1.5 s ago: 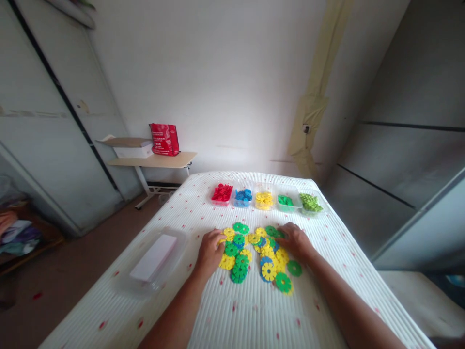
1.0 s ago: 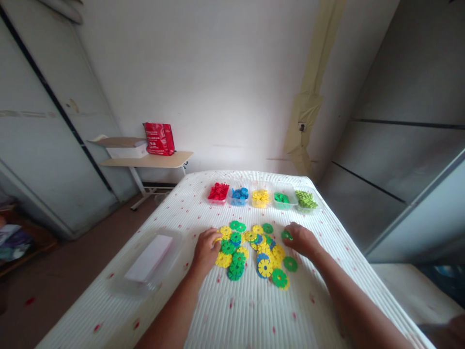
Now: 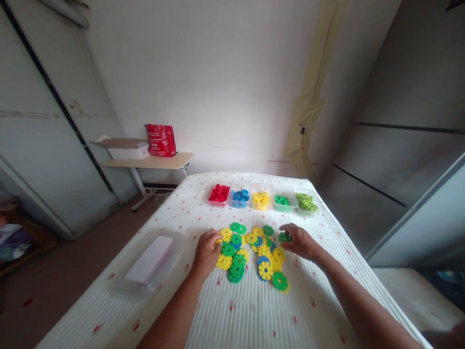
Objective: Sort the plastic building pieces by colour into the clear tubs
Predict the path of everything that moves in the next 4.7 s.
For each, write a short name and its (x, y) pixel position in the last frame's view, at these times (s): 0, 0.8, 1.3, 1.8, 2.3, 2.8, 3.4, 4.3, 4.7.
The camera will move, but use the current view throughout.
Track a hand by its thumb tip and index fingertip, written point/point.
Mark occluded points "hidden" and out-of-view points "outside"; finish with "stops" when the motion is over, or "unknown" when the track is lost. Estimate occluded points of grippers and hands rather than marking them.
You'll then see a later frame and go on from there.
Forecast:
green plastic disc: (285, 236) (271, 229) (273, 229) (276, 227) (284, 196) hidden hidden hidden hidden
green plastic disc: (283, 238) (270, 231) (272, 231) (274, 229) (283, 197) hidden hidden hidden hidden
left hand: (218, 243)/(223, 238) (218, 242)/(223, 238) (218, 242)/(223, 238) (218, 242)/(223, 238) (217, 242)/(223, 238) (217, 243)/(222, 238) (219, 242)/(218, 233) (216, 235)/(215, 232) (227, 237)/(228, 230)
right hand: (285, 243)/(280, 233) (272, 235)/(268, 229) (273, 235)/(271, 229) (274, 234)/(272, 228) (283, 202)/(283, 195) (289, 229)/(289, 235) (292, 232)/(292, 237) stops

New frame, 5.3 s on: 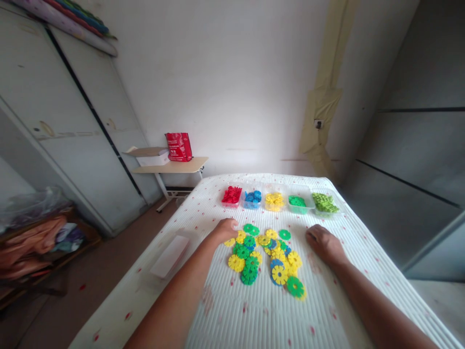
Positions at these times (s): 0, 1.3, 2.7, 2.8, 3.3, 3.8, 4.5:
left hand: (235, 235)/(238, 226) (227, 247)/(229, 243) (261, 207)/(265, 203) (256, 217)/(260, 215) (268, 284)/(267, 252) (287, 265)/(288, 243) (291, 264)/(285, 254)
right hand: (309, 234)/(308, 239) (309, 234)/(308, 239) (310, 233)/(308, 239) (310, 233)/(308, 239) (309, 233)/(308, 239) (312, 233)/(306, 234) (303, 241)/(298, 245)

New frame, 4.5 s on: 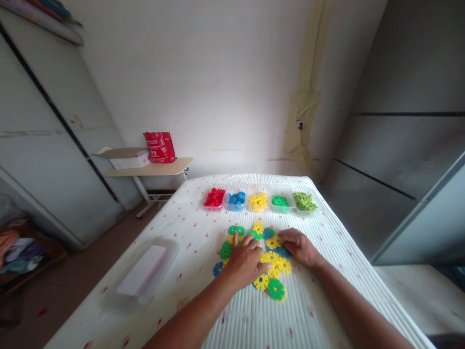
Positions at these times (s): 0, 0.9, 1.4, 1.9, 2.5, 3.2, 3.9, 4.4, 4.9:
yellow plastic gear disc: hidden (277, 242) (277, 242) (277, 242) (276, 241) (274, 242) (296, 225) (293, 224) (290, 225)
blue plastic gear disc: hidden (287, 249) (287, 249) (297, 249) hidden hidden (278, 247) stops
left hand: (271, 266)/(265, 257) (285, 289)/(284, 257) (283, 286)/(280, 264) (254, 260)/(256, 246) (213, 244)/(214, 241) (212, 247)/(215, 244) stops
right hand: (283, 242)/(279, 246) (288, 239)/(284, 237) (289, 244)/(284, 235) (302, 245)/(291, 239) (284, 249)/(277, 242) (277, 246)/(276, 242) (296, 225)/(297, 222) (291, 227)/(294, 225) (288, 226)/(288, 224)

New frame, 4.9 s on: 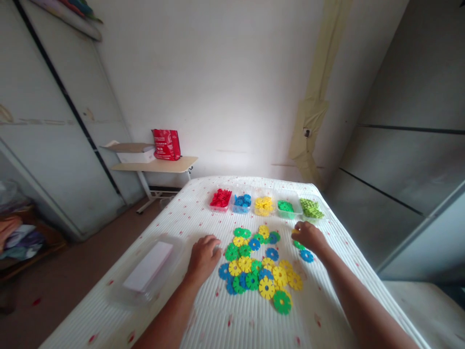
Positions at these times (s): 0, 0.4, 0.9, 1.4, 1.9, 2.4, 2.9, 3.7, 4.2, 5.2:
green plastic disc: (299, 244) (299, 244) (299, 244) (299, 244) (298, 244) (276, 234) (281, 236) (291, 238) stops
right hand: (295, 232)/(295, 230) (265, 201)/(268, 193) (311, 231)/(306, 230) (306, 248)/(301, 247) (301, 250)/(291, 240) (283, 237)/(273, 229) (285, 242)/(282, 236) (297, 233)/(293, 230) (287, 239)/(287, 233) (285, 309)/(279, 297)

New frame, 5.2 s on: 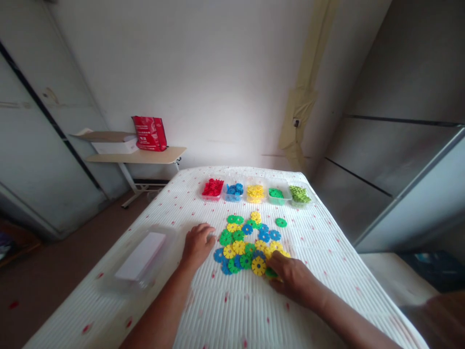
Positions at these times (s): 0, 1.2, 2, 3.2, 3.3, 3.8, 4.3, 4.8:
left hand: (212, 237)/(215, 231) (212, 237)/(215, 231) (212, 237)/(215, 232) (212, 236)/(215, 231) (211, 236)/(215, 231) (212, 237)/(215, 232) (212, 238)/(216, 232) (223, 241)/(224, 231)
right hand: (276, 283)/(271, 273) (270, 249)/(265, 242) (289, 257)/(282, 248) (262, 189)/(264, 181) (266, 190)/(267, 185) (292, 218)/(289, 220) stops

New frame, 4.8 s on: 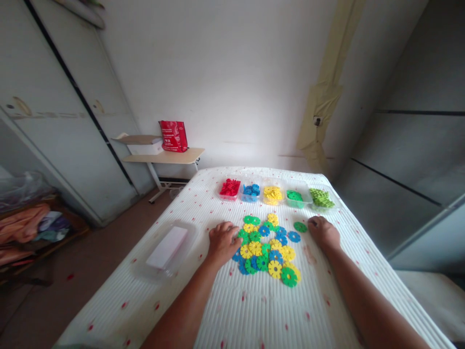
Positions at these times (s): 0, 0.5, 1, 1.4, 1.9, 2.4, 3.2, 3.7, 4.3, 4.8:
green plastic gear disc: (243, 238) (242, 237) (236, 230) (235, 233) (235, 233) (235, 234) (240, 235) (266, 218) hidden hidden
left hand: (240, 240)/(241, 230) (238, 241)/(238, 236) (234, 233)/(232, 235) (233, 233)/(233, 231) (232, 233)/(231, 231) (232, 233)/(232, 231) (235, 234)/(236, 232) (235, 233)/(235, 227) (230, 232)/(233, 230) (265, 222)/(268, 216)
right hand: (311, 223)/(309, 225) (310, 222)/(309, 224) (302, 229)/(300, 225) (302, 228)/(301, 226) (298, 228)/(296, 225) (303, 197)/(302, 191) (247, 234)/(243, 230) (272, 218)/(271, 219) (293, 208)/(290, 210) (307, 226)/(303, 227)

